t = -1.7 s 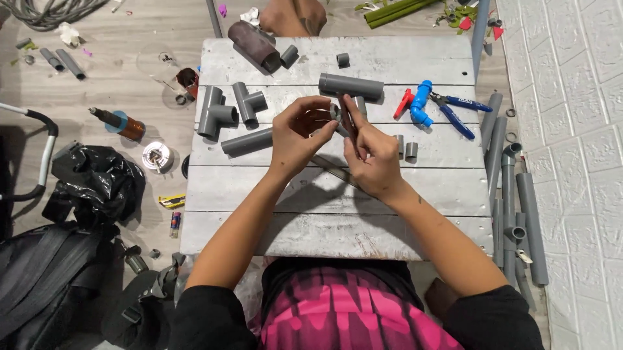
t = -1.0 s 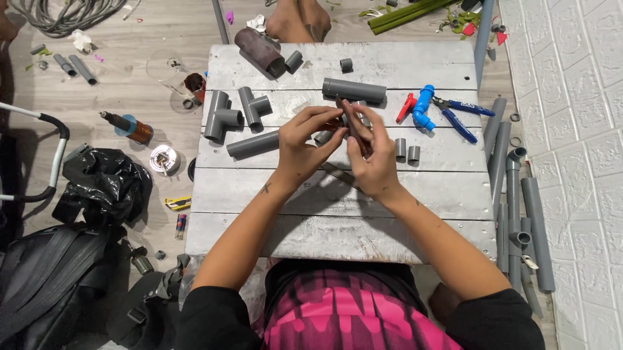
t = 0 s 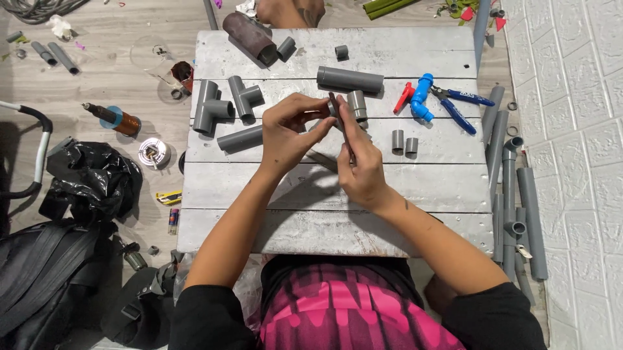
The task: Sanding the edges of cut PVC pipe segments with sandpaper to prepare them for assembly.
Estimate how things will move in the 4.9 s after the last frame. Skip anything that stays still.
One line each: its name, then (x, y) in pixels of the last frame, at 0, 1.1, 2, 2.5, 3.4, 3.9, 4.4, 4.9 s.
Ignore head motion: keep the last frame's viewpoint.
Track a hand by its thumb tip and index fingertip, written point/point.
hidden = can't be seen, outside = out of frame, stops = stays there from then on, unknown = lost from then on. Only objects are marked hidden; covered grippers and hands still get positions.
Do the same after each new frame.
small gray PVC ring: (332, 110) (336, 116) (339, 115) (333, 112) (337, 120) (337, 130) (337, 139) (334, 136)
flat brown sandpaper strip: (342, 124) (350, 120) (356, 115) (342, 122) (354, 107) (334, 121) (347, 107) (331, 128)
left hand: (336, 119)/(327, 98) (337, 126)/(332, 115) (339, 126)/(334, 99) (336, 122)/(330, 100) (338, 129)/(336, 107) (333, 138)/(334, 115) (335, 149)/(338, 124) (334, 148)/(336, 127)
right hand: (348, 141)/(343, 105) (356, 138)/(353, 103) (359, 134)/(358, 98) (350, 141)/(344, 109) (364, 132)/(362, 101) (348, 146)/(334, 131) (357, 140)/(341, 124) (345, 149)/(331, 141)

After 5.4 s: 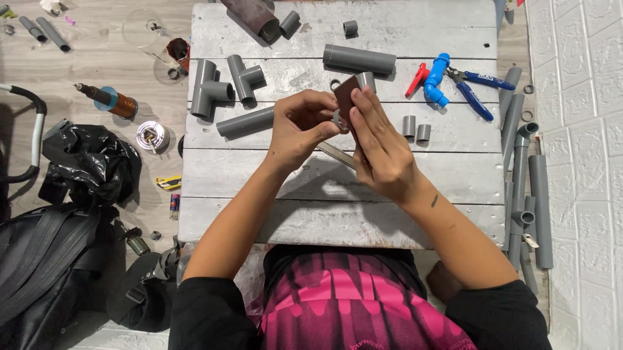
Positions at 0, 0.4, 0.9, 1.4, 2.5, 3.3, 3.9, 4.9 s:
small gray PVC ring: (340, 120) (351, 113) (358, 105) (353, 99) (359, 100) (359, 101) (366, 91) (404, 69)
flat brown sandpaper strip: (349, 102) (351, 104) (378, 109) (367, 106) (338, 105) (345, 109) (351, 102) (359, 109)
left hand: (342, 128)/(339, 106) (353, 117)/(345, 102) (355, 112)/(355, 78) (348, 106)/(352, 89) (352, 108)/(345, 87) (353, 112)/(352, 81) (350, 121)/(351, 83) (349, 123)/(361, 76)
right hand: (358, 138)/(349, 108) (354, 122)/(353, 94) (360, 108)/(361, 93) (357, 106)/(377, 88) (363, 103)/(364, 90) (362, 105)/(354, 104) (363, 110)/(356, 100) (391, 76)/(383, 74)

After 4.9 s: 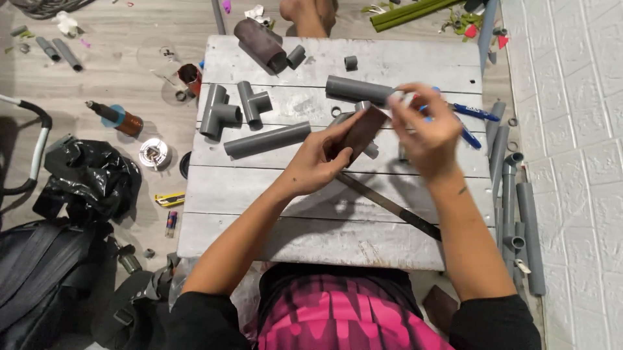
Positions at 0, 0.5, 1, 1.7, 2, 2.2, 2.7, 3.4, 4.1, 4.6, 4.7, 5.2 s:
small gray PVC ring: (401, 100) (378, 118) (370, 127) (368, 123) (359, 129) (358, 131) (372, 123) (418, 107) (418, 112) (386, 121) stops
flat brown sandpaper strip: (360, 134) (355, 125) (362, 126) (358, 124) (359, 120) (359, 121) (358, 120) (369, 140) (362, 147) (368, 130) stops
left hand: (350, 147)/(362, 105) (351, 137)/(360, 115) (361, 148)/(366, 112) (353, 146)/(357, 112) (352, 142)/(357, 108) (352, 140)/(356, 107) (353, 144)/(359, 111) (351, 152)/(362, 109) (346, 148)/(361, 119) (361, 152)/(372, 117) (363, 154)/(372, 117) (364, 158)/(374, 121)
right hand: (389, 106)/(382, 104) (375, 128)/(386, 114) (367, 131)/(374, 121) (369, 127)/(369, 118) (364, 130)/(362, 123) (365, 130)/(363, 124) (367, 128)/(363, 124) (418, 114)/(434, 102) (414, 122)/(427, 115) (377, 126)/(391, 108) (378, 126)/(392, 108) (374, 125)/(388, 114)

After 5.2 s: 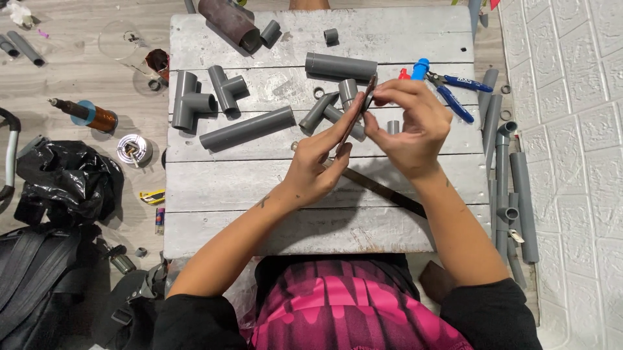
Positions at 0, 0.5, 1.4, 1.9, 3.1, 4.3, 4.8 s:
small gray PVC ring: (368, 103) (355, 116) (342, 124) (358, 104) (351, 114) (365, 152) (356, 114)
flat brown sandpaper strip: (356, 115) (352, 106) (348, 104) (351, 105) (348, 104) (323, 88) (337, 101)
left hand: (349, 144)/(357, 103) (344, 141)/(352, 98) (338, 139)/(345, 93) (337, 135)/(351, 92) (336, 135)/(348, 94) (312, 116)/(302, 72) (325, 128)/(320, 87)
right hand: (358, 107)/(373, 93) (350, 114)/(364, 101) (337, 124)/(351, 109) (347, 109)/(363, 96) (344, 112)/(360, 99) (356, 169)/(371, 141) (350, 122)/(363, 103)

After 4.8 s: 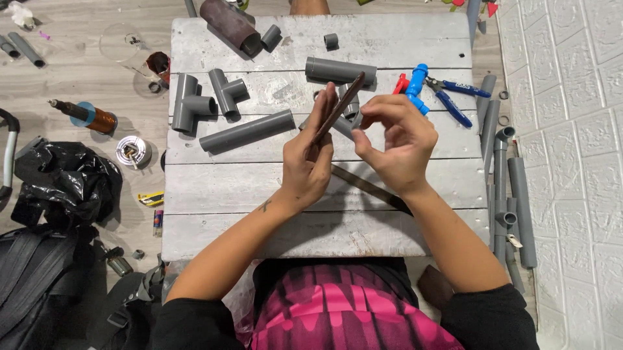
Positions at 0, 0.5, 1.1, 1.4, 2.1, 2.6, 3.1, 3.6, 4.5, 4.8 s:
small gray PVC ring: (357, 121) (346, 122) (347, 126) (351, 121) (357, 115) (355, 111) (349, 119) (352, 116) (342, 180) (348, 252)
flat brown sandpaper strip: (339, 107) (346, 113) (350, 112) (351, 114) (352, 116) (351, 115) (348, 111) (347, 109) (325, 97) (320, 94)
left hand: (326, 134)/(322, 94) (341, 141)/(343, 105) (347, 144)/(344, 101) (347, 145)/(347, 105) (341, 143)/(352, 103) (338, 141)/(351, 102) (335, 137)/(345, 97) (335, 137)/(345, 91) (316, 120)/(315, 80) (315, 117)/(314, 78)
right hand: (351, 128)/(364, 109) (346, 125)/(355, 108) (342, 126)/(357, 111) (345, 123)/(360, 109) (350, 114)/(362, 104) (348, 118)/(359, 109) (341, 124)/(356, 111) (347, 122)/(362, 108) (341, 194)/(348, 171) (352, 267)/(357, 240)

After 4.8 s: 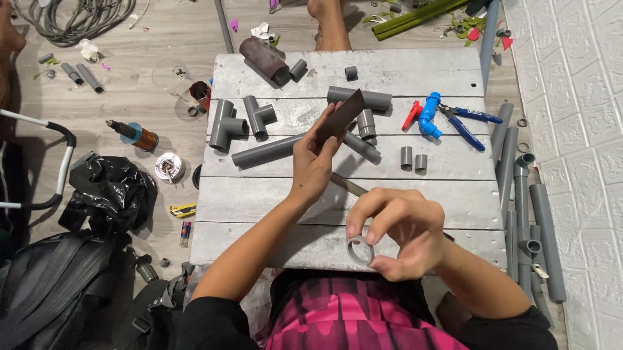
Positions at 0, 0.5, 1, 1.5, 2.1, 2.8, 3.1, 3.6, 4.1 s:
small gray PVC ring: (360, 250) (361, 225) (359, 128) (356, 130) (364, 121) (355, 127) (362, 124) (376, 126) (386, 125)
flat brown sandpaper strip: (340, 117) (338, 115) (348, 124) (349, 129) (354, 132) (349, 126) (347, 126) (355, 132) (355, 131)
left hand: (335, 137)/(334, 103) (337, 135)/(333, 104) (342, 144)/(344, 111) (345, 148)/(349, 115) (349, 154)/(354, 120) (344, 143)/(347, 113) (346, 144)/(350, 115) (348, 148)/(356, 118) (349, 147)/(356, 119)
right hand: (363, 264)/(368, 240) (367, 231)/(369, 210) (359, 129)/(360, 126) (361, 132)/(355, 125) (364, 126)/(368, 114) (359, 133)/(355, 127) (360, 134)/(354, 125) (379, 132)/(368, 128) (386, 126)/(380, 119)

